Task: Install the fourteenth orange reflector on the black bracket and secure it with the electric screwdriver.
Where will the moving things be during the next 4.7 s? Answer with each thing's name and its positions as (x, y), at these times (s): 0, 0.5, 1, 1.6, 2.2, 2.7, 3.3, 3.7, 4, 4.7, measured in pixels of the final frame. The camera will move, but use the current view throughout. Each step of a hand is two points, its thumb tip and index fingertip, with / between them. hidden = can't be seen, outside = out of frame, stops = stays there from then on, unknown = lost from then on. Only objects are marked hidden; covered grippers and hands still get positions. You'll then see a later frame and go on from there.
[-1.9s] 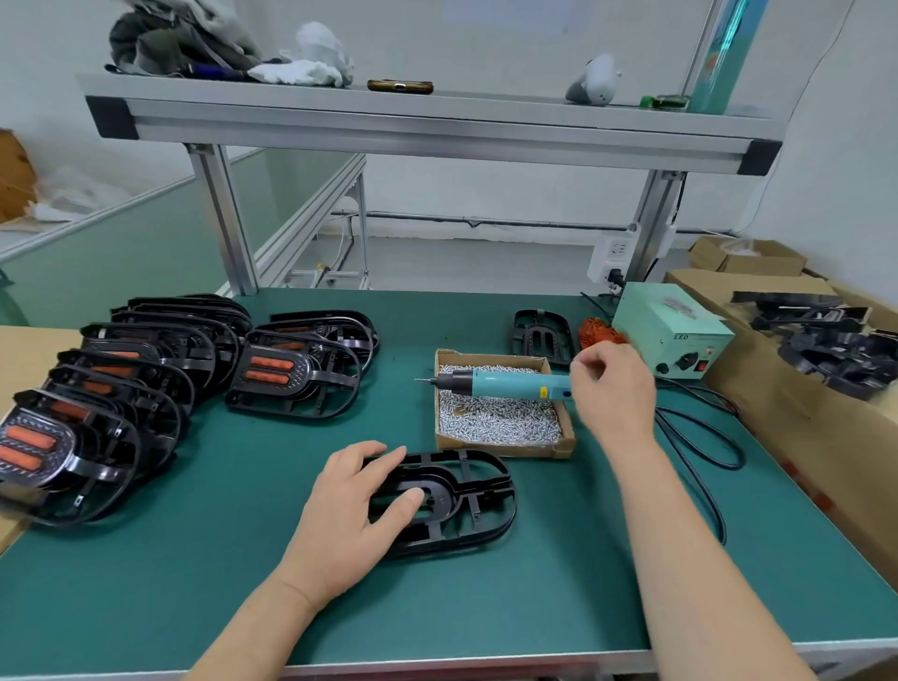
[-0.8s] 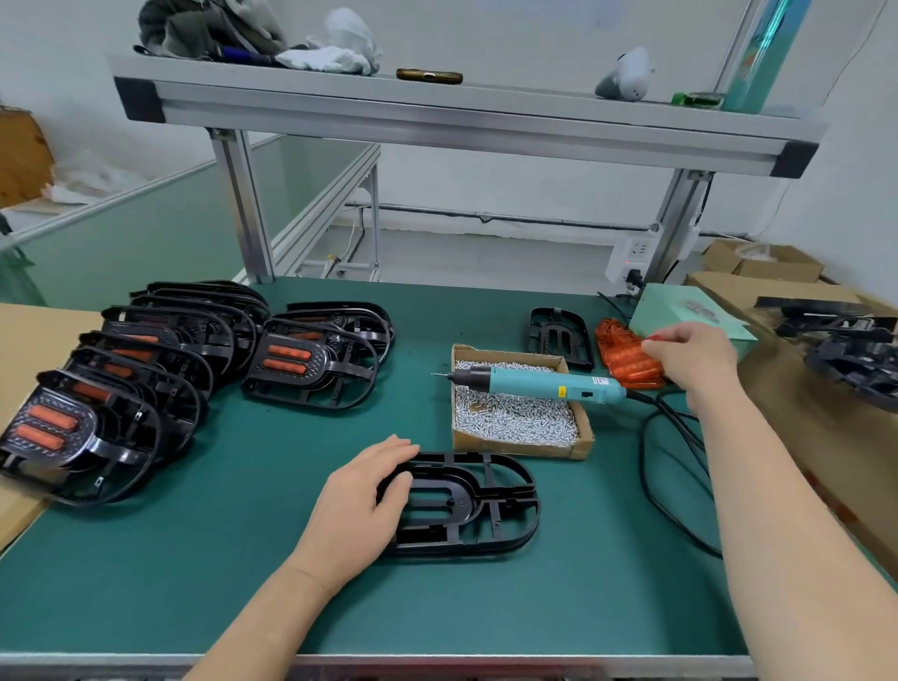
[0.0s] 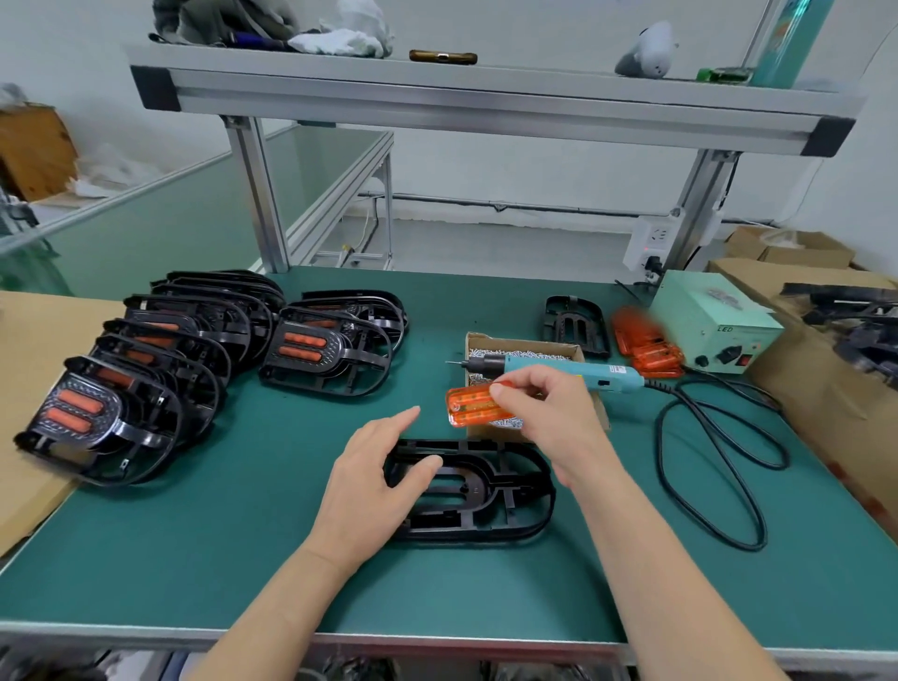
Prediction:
black plastic bracket: (469, 491) (469, 491) (469, 491) (469, 491) (469, 491) (469, 491) (469, 491) (469, 491) (469, 491) (481, 506)
orange reflector: (478, 406) (449, 428) (454, 429) (452, 429) (447, 434) (441, 435) (450, 458) (453, 494) (453, 498) (448, 502)
left hand: (434, 459)/(419, 409) (435, 458)/(422, 406) (436, 457)/(428, 411) (434, 454)/(428, 415) (410, 441)/(419, 459) (407, 434)/(417, 453) (430, 463)/(434, 468) (439, 510)/(447, 499) (439, 516)/(450, 505) (459, 561)/(442, 521)
right hand: (492, 389)/(494, 387) (459, 409)/(461, 409) (488, 414)/(467, 401) (478, 444)/(470, 407) (478, 425)/(481, 449) (473, 432)/(472, 447) (477, 452)/(467, 448) (515, 434)/(492, 429) (522, 431)/(500, 425) (552, 403)/(558, 386)

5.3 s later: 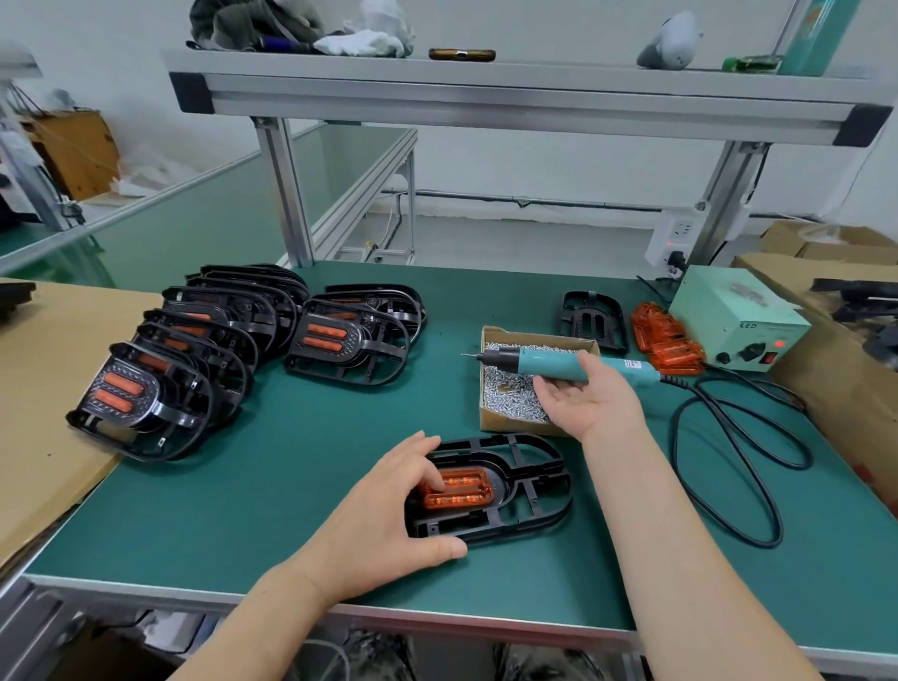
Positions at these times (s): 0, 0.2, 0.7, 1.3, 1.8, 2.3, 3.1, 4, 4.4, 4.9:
orange reflector: (457, 489) (457, 488) (457, 491) (471, 486) (477, 479) stops
teal electric screwdriver: (568, 365) (572, 361) (602, 347) (621, 367) (625, 365) (618, 368) (606, 364) (583, 381) (570, 390) (572, 389)
left hand: (465, 549)/(446, 496) (465, 554)/(443, 498) (434, 495)/(427, 493) (445, 488)/(447, 482) (495, 385)/(503, 382) (508, 393)/(514, 399) (492, 446)/(493, 439) (476, 451)/(474, 446) (444, 446)/(470, 434) (449, 450)/(466, 429)
right hand: (570, 349)/(553, 361) (575, 341)/(561, 353) (614, 311)/(594, 324) (639, 325)/(605, 329) (635, 321)/(613, 332) (634, 322)/(606, 333) (610, 316)/(590, 329) (581, 328)/(580, 345) (558, 348)/(564, 359) (560, 351)/(564, 364)

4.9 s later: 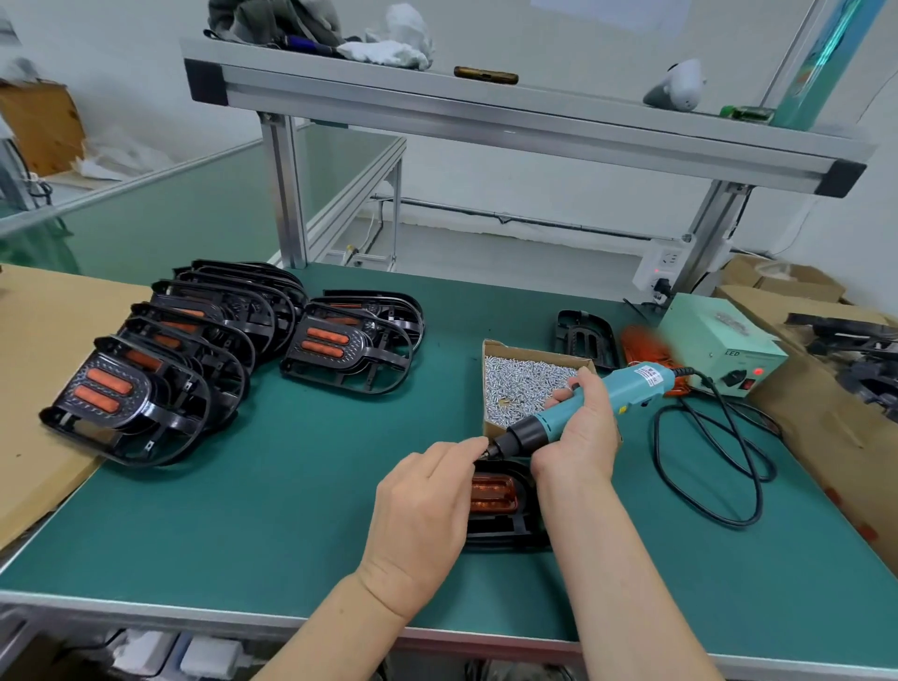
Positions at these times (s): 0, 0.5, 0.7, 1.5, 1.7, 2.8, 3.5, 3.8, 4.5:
teal electric screwdriver: (581, 407) (585, 405) (624, 392) (626, 382) (624, 380) (595, 361) (590, 355) (588, 354) (565, 363)
left hand: (461, 464)/(479, 443) (467, 468)/(477, 436) (491, 497)/(463, 432) (504, 529)/(500, 492) stops
right hand: (568, 369)/(571, 382) (573, 365)/(581, 376) (603, 356)/(613, 368) (594, 353)/(603, 367) (588, 351)/(597, 366) (550, 350)/(560, 364) (543, 352)/(555, 359) (541, 352)/(553, 358) (517, 358)/(532, 374)

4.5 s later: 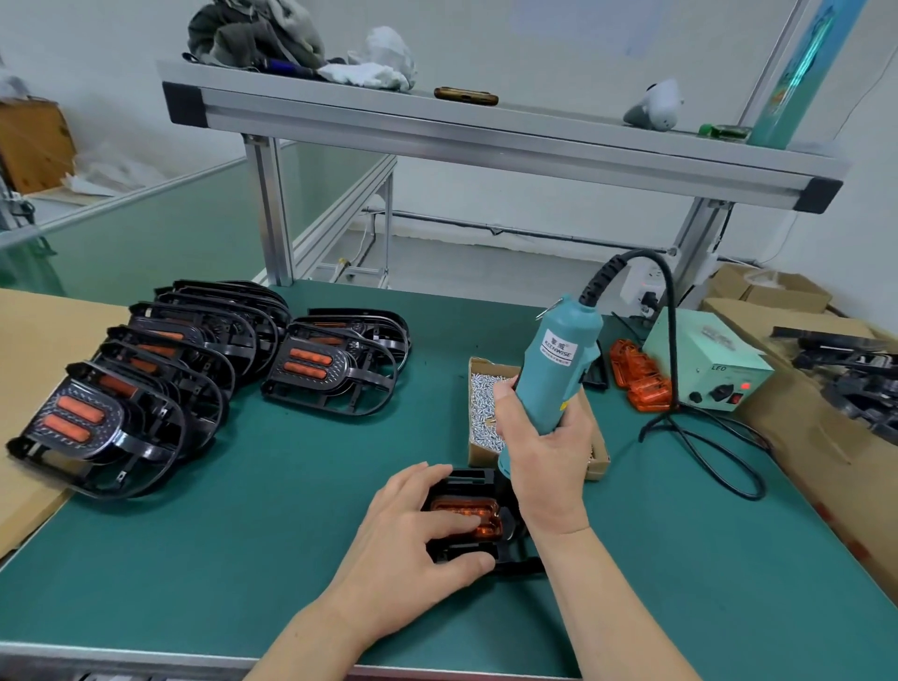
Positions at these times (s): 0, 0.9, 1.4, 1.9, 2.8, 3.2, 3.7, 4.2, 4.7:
teal electric screwdriver: (546, 386) (633, 424) (612, 410) (584, 411) (575, 416) stops
left hand: (490, 559)/(484, 515) (489, 561)/(487, 518) (490, 547)/(489, 504) (490, 544)/(498, 506) (495, 425)/(512, 417) (496, 430)/(507, 427) (485, 428)/(492, 435) (481, 420)/(491, 422) (469, 409)/(478, 411)
right hand: (498, 382)/(512, 399) (650, 382)/(622, 394) (631, 390)/(615, 386) (584, 398)/(579, 392) (583, 398)/(567, 393) stops

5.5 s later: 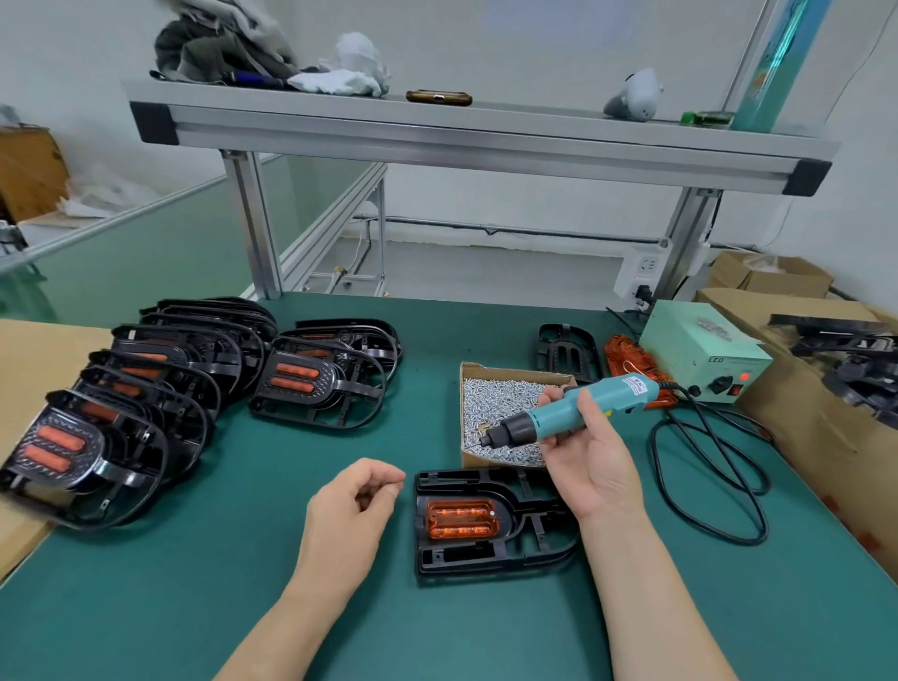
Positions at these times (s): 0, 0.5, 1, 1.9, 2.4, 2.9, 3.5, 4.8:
teal electric screwdriver: (571, 411) (566, 406) (513, 412) (505, 422) (505, 429) (519, 423) (574, 406) (487, 383)
small silver screw: hidden hidden (388, 459) (382, 460) (384, 463) (400, 471) (449, 509) hidden
left hand: (392, 487)/(406, 480) (393, 480)/(405, 472) (380, 468)/(392, 470) (369, 461)/(379, 466) (370, 468)/(379, 467) (387, 480)/(399, 469) (471, 574)/(437, 440) (470, 574)/(428, 434)
right hand: (575, 389)/(563, 386) (559, 384)/(554, 369) (505, 386)/(504, 378) (495, 398)/(497, 393) (492, 402)/(496, 399) (504, 397)/(510, 401) (553, 371)/(562, 381) (443, 370)/(456, 369)

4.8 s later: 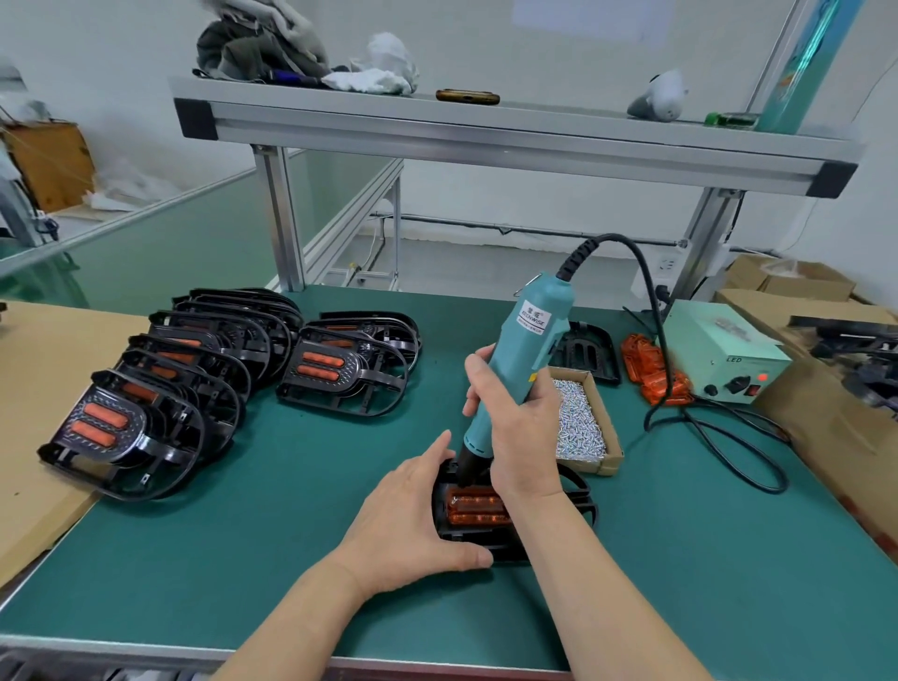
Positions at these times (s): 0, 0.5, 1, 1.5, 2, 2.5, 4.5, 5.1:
black plastic bracket: (508, 511) (509, 512) (507, 514) (507, 511) (507, 514) (508, 512) (493, 485) (458, 449)
orange reflector: (478, 507) (478, 507) (478, 507) (478, 507) (478, 507) (478, 507) (470, 481) hidden
teal electric screwdriver: (512, 372) (494, 367) (495, 366) (507, 368) (505, 374) (525, 382) hidden (556, 406)
left hand: (490, 556)/(450, 423) (489, 557)/(472, 449) (492, 554)/(463, 433) (493, 552)/(462, 434) (491, 553)/(453, 423) (491, 555)/(450, 425) (449, 480)/(447, 448) (381, 432)/(402, 438)
right hand: (470, 359)/(482, 358) (448, 370)/(458, 369) (454, 365)/(463, 366) (465, 363)/(477, 366) (462, 372)/(474, 385) (483, 364)/(494, 378) unknown

